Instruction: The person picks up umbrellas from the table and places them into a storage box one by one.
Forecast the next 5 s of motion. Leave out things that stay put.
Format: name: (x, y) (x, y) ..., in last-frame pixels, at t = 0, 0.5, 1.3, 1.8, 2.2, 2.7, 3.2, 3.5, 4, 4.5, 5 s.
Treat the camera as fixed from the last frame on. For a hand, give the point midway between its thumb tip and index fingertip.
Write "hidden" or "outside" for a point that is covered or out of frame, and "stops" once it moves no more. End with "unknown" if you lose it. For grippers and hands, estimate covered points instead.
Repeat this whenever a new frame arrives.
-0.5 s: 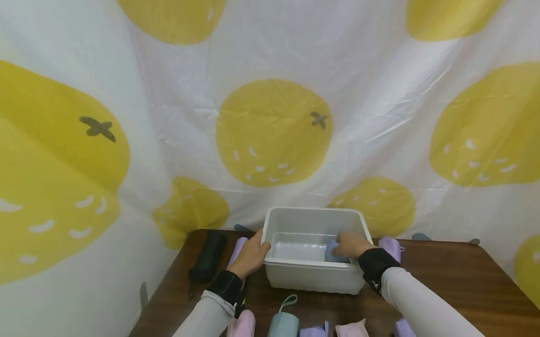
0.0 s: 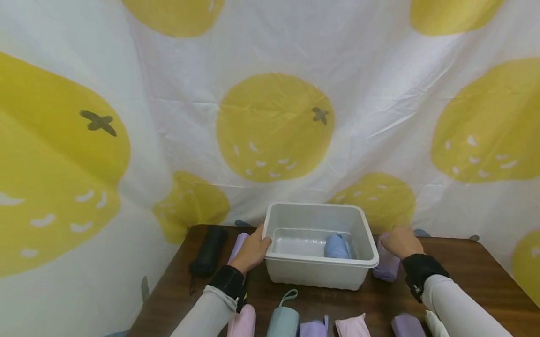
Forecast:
lavender folded umbrella: (386, 259) (386, 257) (388, 247) (388, 235) (385, 224) (383, 209) (354, 206) (343, 213) (336, 225) (330, 231) (326, 234)
right hand: (374, 231) (372, 251) (373, 246) (374, 234) (374, 221) (370, 205) (343, 208) (334, 214) (327, 223) (323, 231) (318, 240)

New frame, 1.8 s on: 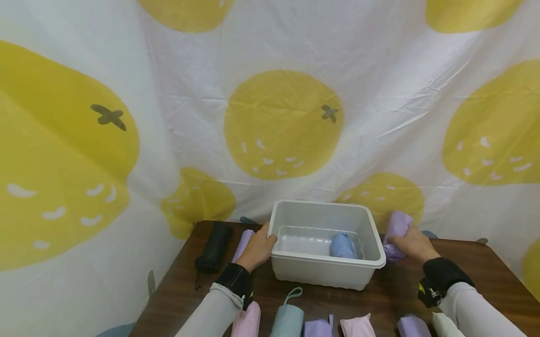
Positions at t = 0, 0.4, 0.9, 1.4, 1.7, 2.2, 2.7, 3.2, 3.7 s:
lavender folded umbrella: (396, 236) (393, 224) (391, 210) (361, 206) (351, 212) (343, 225) (337, 230) (333, 233) hidden
right hand: (380, 235) (381, 221) (378, 205) (350, 208) (341, 213) (333, 222) (330, 230) (324, 239) unknown

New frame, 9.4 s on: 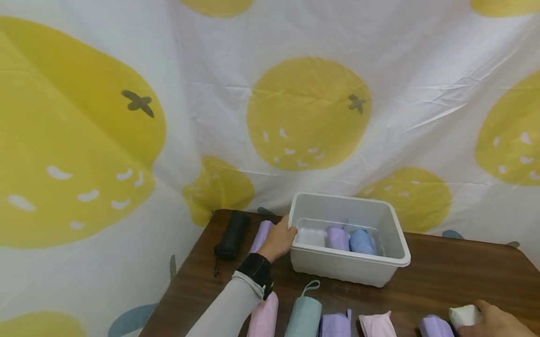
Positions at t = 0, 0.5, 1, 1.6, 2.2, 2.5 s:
cream folded umbrella: hidden hidden hidden (428, 235) (392, 215) (378, 209)

